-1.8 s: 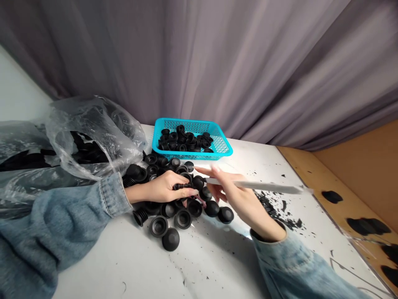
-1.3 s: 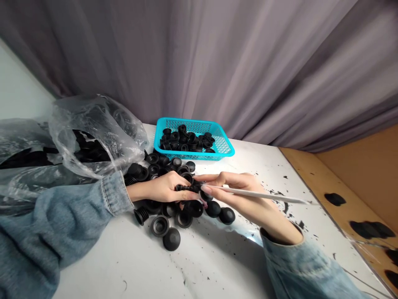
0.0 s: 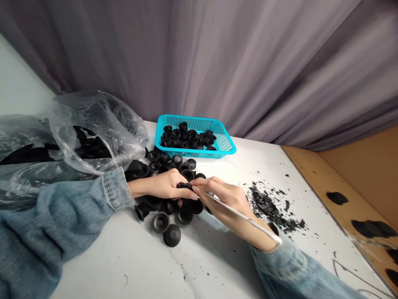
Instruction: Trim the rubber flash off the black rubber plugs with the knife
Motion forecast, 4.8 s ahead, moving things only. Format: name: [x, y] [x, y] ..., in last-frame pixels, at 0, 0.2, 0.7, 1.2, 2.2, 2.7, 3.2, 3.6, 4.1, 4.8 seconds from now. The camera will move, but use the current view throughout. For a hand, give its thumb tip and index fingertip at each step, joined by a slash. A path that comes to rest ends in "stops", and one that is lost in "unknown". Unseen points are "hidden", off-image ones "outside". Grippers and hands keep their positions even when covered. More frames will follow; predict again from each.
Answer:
craft knife with white wrapped handle: [241, 217] [236, 221] [254, 184] [259, 190] [247, 198] [246, 202] [251, 196] [262, 190] [249, 204] [250, 202]
left hand: [197, 198]/[183, 203] [197, 198]/[182, 204] [196, 206]/[186, 206] [198, 203]/[187, 203] [201, 199]/[186, 202] [201, 199]/[189, 205] [200, 201]/[189, 201] [202, 204]/[187, 200] [202, 200]/[183, 199] [202, 210]/[185, 200]
right hand: [198, 189]/[193, 193] [199, 189]/[193, 199] [206, 176]/[210, 185] [205, 181]/[215, 194] [198, 188]/[201, 199] [198, 190]/[195, 193] [202, 183]/[202, 186] [207, 177]/[209, 183] [198, 191]/[198, 198] [202, 189]/[208, 200]

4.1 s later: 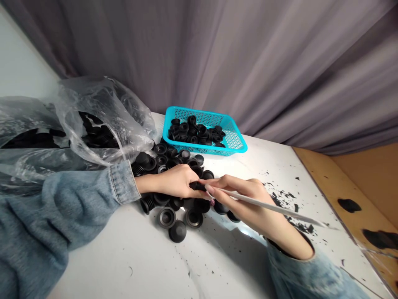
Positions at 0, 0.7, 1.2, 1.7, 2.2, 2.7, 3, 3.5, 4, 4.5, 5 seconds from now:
craft knife with white wrapped handle: [267, 206] [269, 204] [268, 204] [266, 209] [259, 225] [258, 228] [260, 201] [260, 231] [254, 225] [254, 181] [248, 176]
black ribbed rubber plug: [198, 186] [199, 187] [197, 183] [197, 183] [197, 184] [197, 184] [198, 183] [196, 182] [198, 178] [201, 176] [202, 178]
left hand: [211, 197]/[190, 194] [210, 207]/[192, 196] [210, 195]/[187, 190] [210, 191]/[186, 189] [206, 189]/[186, 189] [201, 189]/[186, 191] [210, 198]/[199, 197] [209, 201]/[198, 192] [209, 192]/[195, 188] [211, 197]/[203, 181] [206, 195]/[213, 179]
right hand: [210, 188]/[208, 195] [214, 186]/[220, 198] [211, 188]/[213, 196] [208, 188]/[210, 196] [209, 190]/[204, 193] [210, 192]/[203, 197] [214, 181]/[210, 185] [221, 190]/[221, 188] [222, 185]/[220, 180] [227, 159]/[228, 168] [220, 160]/[222, 170]

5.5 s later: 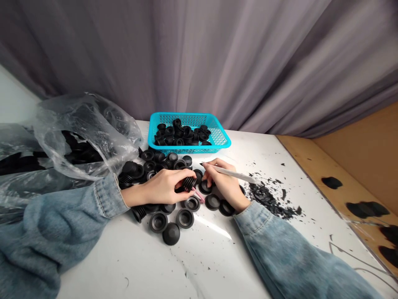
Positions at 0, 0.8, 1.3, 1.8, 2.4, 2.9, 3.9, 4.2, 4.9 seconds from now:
craft knife with white wrapped handle: [229, 173] [214, 189] [282, 274] [299, 268] [298, 282] [286, 298] [244, 208] [254, 218] [281, 221]
black ribbed rubber plug: [188, 183] [176, 137] [177, 133] hidden hidden hidden hidden hidden hidden
black ribbed rubber plug: [240, 190] [240, 190] [240, 190] [234, 189] [192, 205] [217, 208] [211, 168] [210, 173] [211, 189]
left hand: [191, 192]/[196, 182] [179, 146]/[181, 134] [178, 146]/[181, 141] [236, 196]/[238, 187] [199, 216]/[194, 185] [224, 221]/[224, 197] [198, 163]/[173, 177] [196, 169]/[184, 177] [219, 215]/[201, 186]
right hand: [202, 162]/[207, 171] [200, 167]/[199, 173] [261, 220]/[256, 215] [279, 217]/[268, 215] [263, 221]/[256, 219] [254, 228]/[241, 211] [209, 161]/[215, 183] [212, 166]/[220, 189] [211, 172]/[230, 205]

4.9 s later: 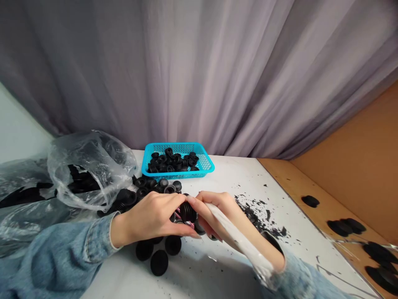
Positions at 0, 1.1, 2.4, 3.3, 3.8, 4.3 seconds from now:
craft knife with white wrapped handle: [236, 235] [214, 196] [231, 197] [226, 203] [223, 188] [228, 186]
black ribbed rubber plug: [188, 211] [181, 204] [185, 208] [184, 208] [184, 201] [183, 194]
left hand: [198, 236]/[186, 210] [189, 208]/[183, 219] [193, 215]/[184, 226] [194, 216]/[194, 219] [194, 212]/[186, 204] [189, 201]/[186, 189]
right hand: [186, 197]/[205, 225] [183, 194]/[194, 212] [193, 203]/[208, 211] [190, 203]/[203, 214] [192, 197]/[204, 206] [196, 194]/[208, 202]

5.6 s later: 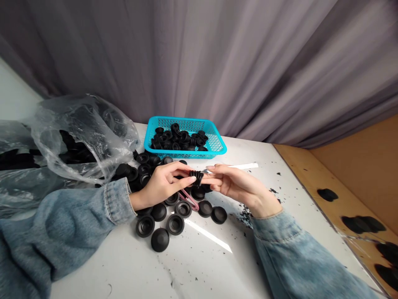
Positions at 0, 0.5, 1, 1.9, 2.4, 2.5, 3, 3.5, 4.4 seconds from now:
craft knife with white wrapped handle: [233, 169] [235, 168] [221, 199] [203, 209] [221, 205] [219, 204] [216, 207] [211, 225] [210, 228]
black ribbed rubber plug: [196, 178] [195, 177] [188, 169] [178, 173] [175, 171] [175, 174] [177, 179] [180, 187] [179, 188]
pink thread snips: [189, 199] [189, 199] [189, 199] [188, 190] [207, 177] [210, 178] [212, 183] [196, 193] [194, 194]
left hand: [193, 180]/[194, 173] [195, 183]/[194, 173] [189, 170]/[189, 162] [179, 185]/[178, 168] [175, 182]/[177, 164] [175, 184]/[179, 166] [176, 187]/[182, 172] [172, 190]/[184, 182] [171, 189]/[182, 184]
right hand: [206, 170]/[208, 171] [206, 169]/[208, 171] [208, 169]/[202, 175] [190, 196]/[184, 185] [208, 182]/[206, 181] [211, 183]/[208, 181] [205, 188]/[206, 174] [199, 201]/[194, 184] [197, 205]/[192, 187]

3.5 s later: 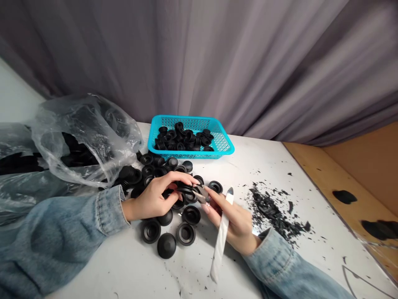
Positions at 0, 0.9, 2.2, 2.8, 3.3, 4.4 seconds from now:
left hand: [178, 193]/[191, 185] [177, 192]/[190, 188] [187, 196]/[188, 178] [187, 199]/[192, 183] stops
right hand: [208, 206]/[202, 188] [206, 210]/[200, 190] [212, 199]/[207, 184] [208, 197]/[202, 187] stops

